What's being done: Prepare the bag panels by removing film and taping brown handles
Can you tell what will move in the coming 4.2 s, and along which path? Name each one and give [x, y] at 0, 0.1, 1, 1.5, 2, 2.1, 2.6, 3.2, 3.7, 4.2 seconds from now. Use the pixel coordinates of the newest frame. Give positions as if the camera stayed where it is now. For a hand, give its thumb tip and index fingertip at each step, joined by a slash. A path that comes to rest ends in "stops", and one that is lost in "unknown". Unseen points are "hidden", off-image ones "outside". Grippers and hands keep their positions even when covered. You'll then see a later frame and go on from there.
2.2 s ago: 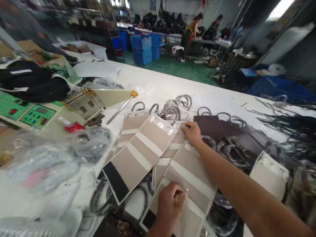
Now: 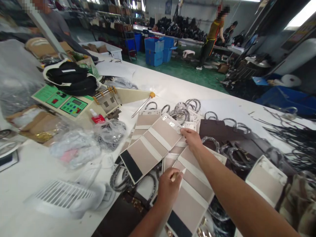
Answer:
strip of pale tape: [183, 172] [182, 172] [184, 181] [183, 185] [183, 189] [182, 188] [176, 197] [182, 205] [189, 212] [174, 174]
left hand: [181, 173]/[181, 176] [180, 174]/[181, 177] [184, 189]/[184, 179] [182, 186]/[182, 192] [183, 189]/[182, 192] [182, 189]/[181, 191] [179, 185]/[175, 192] [188, 208]/[182, 195] [188, 212]/[189, 214] [171, 172]/[173, 178]
right hand: [181, 129]/[181, 130] [180, 129]/[180, 130] [186, 174]/[184, 169] [190, 171]/[190, 175] [171, 123]/[171, 124] [171, 124]/[172, 124] [175, 127]/[174, 121] [187, 212]/[186, 208] [196, 210]/[189, 201] [170, 133]/[170, 135]

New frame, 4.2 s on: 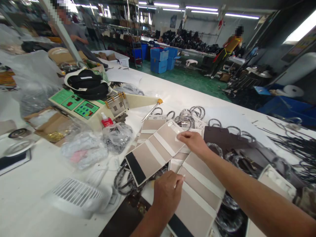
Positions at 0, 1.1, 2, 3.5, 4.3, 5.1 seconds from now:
beige bag panel with black strip: [155, 151] [152, 159] [158, 168] [158, 191] stops
strip of pale tape: [182, 178] [162, 179] [161, 192] outside [207, 205] [190, 190]
left hand: [179, 176]/[181, 182] [162, 178]/[164, 180] [163, 189]/[165, 192] outside [206, 209]/[208, 213] [189, 194]/[191, 191]
right hand: [178, 138]/[177, 140] [164, 128]/[166, 120] [201, 155]/[205, 149] outside [214, 208]/[213, 211] [198, 152]/[198, 152]

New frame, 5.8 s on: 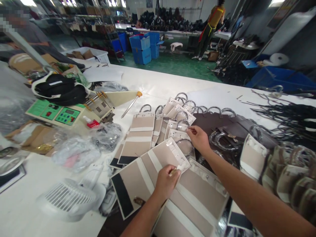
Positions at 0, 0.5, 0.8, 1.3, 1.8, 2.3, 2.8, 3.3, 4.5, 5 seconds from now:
strip of pale tape: [176, 171] [181, 181] [182, 178] [170, 170] [173, 169] [176, 178] [189, 159] [167, 154] hidden hidden
left hand: [179, 171]/[178, 175] [184, 188]/[186, 177] [179, 181]/[182, 184] [171, 173]/[172, 171] [172, 173]/[168, 162] [177, 182]/[177, 174] [186, 155]/[185, 158] [178, 132]/[177, 134] unknown
right hand: [187, 134]/[187, 133] [189, 184]/[187, 187] [188, 177]/[187, 180] [172, 134]/[172, 136] [176, 129]/[176, 130] [184, 177]/[181, 179] [199, 130]/[196, 133] [190, 126]/[190, 128] unknown

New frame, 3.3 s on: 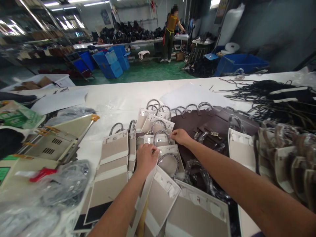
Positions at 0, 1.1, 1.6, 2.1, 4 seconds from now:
strip of pale tape: [150, 188] hidden hidden [171, 233] outside

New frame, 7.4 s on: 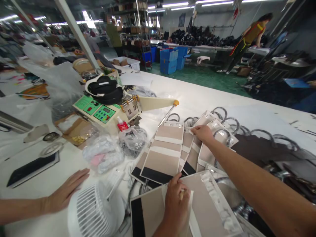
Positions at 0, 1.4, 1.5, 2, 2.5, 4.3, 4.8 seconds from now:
strip of pale tape: [190, 201] outside outside [212, 218] [184, 198] hidden hidden
left hand: [187, 191]/[189, 192] outside outside outside [182, 197]/[181, 200] unknown
right hand: [193, 130]/[193, 132] outside outside [220, 207]/[220, 214] [177, 124]/[178, 126] unknown

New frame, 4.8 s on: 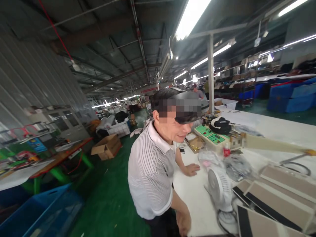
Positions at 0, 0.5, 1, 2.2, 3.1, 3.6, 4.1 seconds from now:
strip of pale tape: outside outside outside [288, 217] [290, 205] outside outside
left hand: [192, 126]/[186, 137] outside outside [287, 214]/[292, 218] [292, 199]/[289, 208] outside outside

